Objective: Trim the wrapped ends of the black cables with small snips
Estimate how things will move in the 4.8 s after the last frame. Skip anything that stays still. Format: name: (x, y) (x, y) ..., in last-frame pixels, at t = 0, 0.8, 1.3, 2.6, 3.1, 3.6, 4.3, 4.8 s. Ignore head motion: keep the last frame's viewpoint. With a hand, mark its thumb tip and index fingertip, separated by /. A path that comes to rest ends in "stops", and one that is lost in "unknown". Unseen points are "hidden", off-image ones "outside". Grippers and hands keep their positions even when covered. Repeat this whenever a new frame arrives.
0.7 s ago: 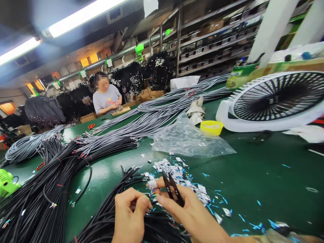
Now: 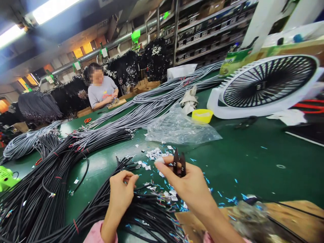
small black snips: (179, 165) (153, 182) (165, 178) (164, 187) hidden hidden (168, 187) (163, 184)
black cable: hidden (117, 167) (138, 174) (134, 179) (135, 178) (134, 179) (141, 186) (136, 180)
left hand: (134, 173)/(137, 180) (117, 167)/(120, 168) (142, 172)/(142, 163) (133, 178)/(138, 183) (135, 178)/(138, 178) (137, 177)/(140, 183) (141, 179)/(148, 200) (131, 175)/(139, 193)
right hand: (156, 163)/(157, 167) (141, 173)/(141, 186) (147, 169)/(146, 177) (144, 180)/(136, 175) unknown

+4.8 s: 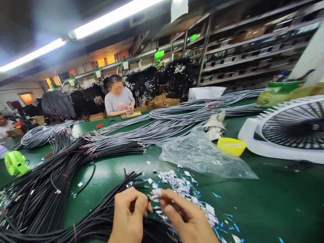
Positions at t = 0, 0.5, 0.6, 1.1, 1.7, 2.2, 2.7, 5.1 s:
small black snips: (180, 211) (177, 215) (176, 216) (175, 214) (183, 209) (173, 205) (182, 211) hidden
black cable: (147, 198) (143, 192) (144, 193) (144, 193) (153, 202) (126, 178) (147, 198) (144, 198)
left hand: (144, 192)/(148, 213) (142, 189)/(147, 201) (143, 191)/(147, 201) (149, 192)/(145, 199) (155, 197)/(155, 221) (136, 177)/(137, 191) (149, 196)/(151, 203) (138, 194)/(146, 203)

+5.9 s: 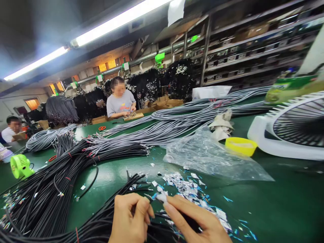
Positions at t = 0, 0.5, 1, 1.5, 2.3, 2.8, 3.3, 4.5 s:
small black snips: hidden (186, 201) (221, 204) (193, 210) (200, 219) (191, 219) (195, 214) (184, 206)
black cable: (148, 198) (160, 212) (151, 201) (152, 202) (155, 206) (157, 207) (157, 210) (162, 214)
left hand: (146, 194)/(153, 219) (157, 208)/(162, 218) (152, 200)/(155, 210) (153, 201)/(158, 202) (154, 204)/(158, 212) (157, 205)/(161, 215) (156, 203)/(160, 222) (162, 207)/(165, 228)

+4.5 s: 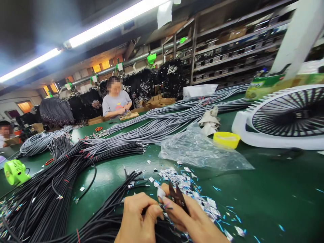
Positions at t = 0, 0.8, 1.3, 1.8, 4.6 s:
small black snips: (178, 198) (198, 202) (177, 230) (190, 214) (189, 206)
black cable: (158, 208) (152, 199) (154, 201) (152, 197) (158, 208)
left hand: (158, 200)/(162, 220) (149, 198)/(153, 204) (149, 199)/(155, 207) (152, 196)/(156, 205) (159, 205)/(159, 222)
right hand: (161, 194)/(158, 199) (169, 189)/(169, 199) (182, 209)/(159, 201) (167, 195)/(164, 204) (162, 200)/(169, 209)

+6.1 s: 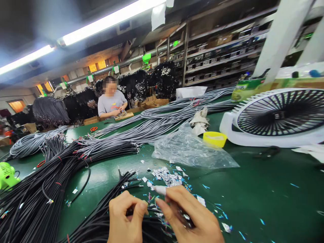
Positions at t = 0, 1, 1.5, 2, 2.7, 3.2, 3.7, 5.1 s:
small black snips: (184, 216) (171, 196) (173, 202) (174, 208) (185, 189) hidden hidden (156, 197)
black cable: (146, 204) (153, 211) (147, 208) (147, 205) hidden hidden hidden hidden
black cable: hidden hidden hidden hidden hidden hidden (114, 174) (136, 200)
left hand: (143, 198)/(147, 216) (152, 207)/(153, 222) (144, 199)/(141, 223) (147, 196)/(143, 219) (134, 184)/(134, 193) (132, 199)/(136, 199) (114, 177)/(117, 176) (138, 197)/(147, 198)
right hand: (158, 197)/(156, 198) (163, 210)/(162, 208) unknown

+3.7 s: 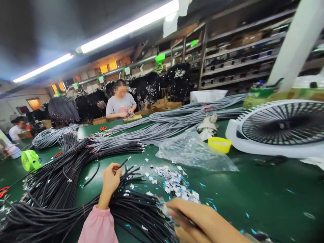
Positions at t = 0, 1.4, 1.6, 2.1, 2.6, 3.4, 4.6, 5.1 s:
small black snips: hidden (154, 181) (156, 178) (161, 184) stops
black cable: (122, 165) (138, 184) (137, 177) (138, 179) (136, 176) (141, 184) stops
left hand: (121, 168)/(124, 168) (141, 182)/(147, 184) (138, 177)/(142, 182) (138, 179)/(140, 182) (137, 173)/(140, 188) (141, 180)/(144, 192) (144, 179)/(147, 189) (143, 181)/(145, 190)

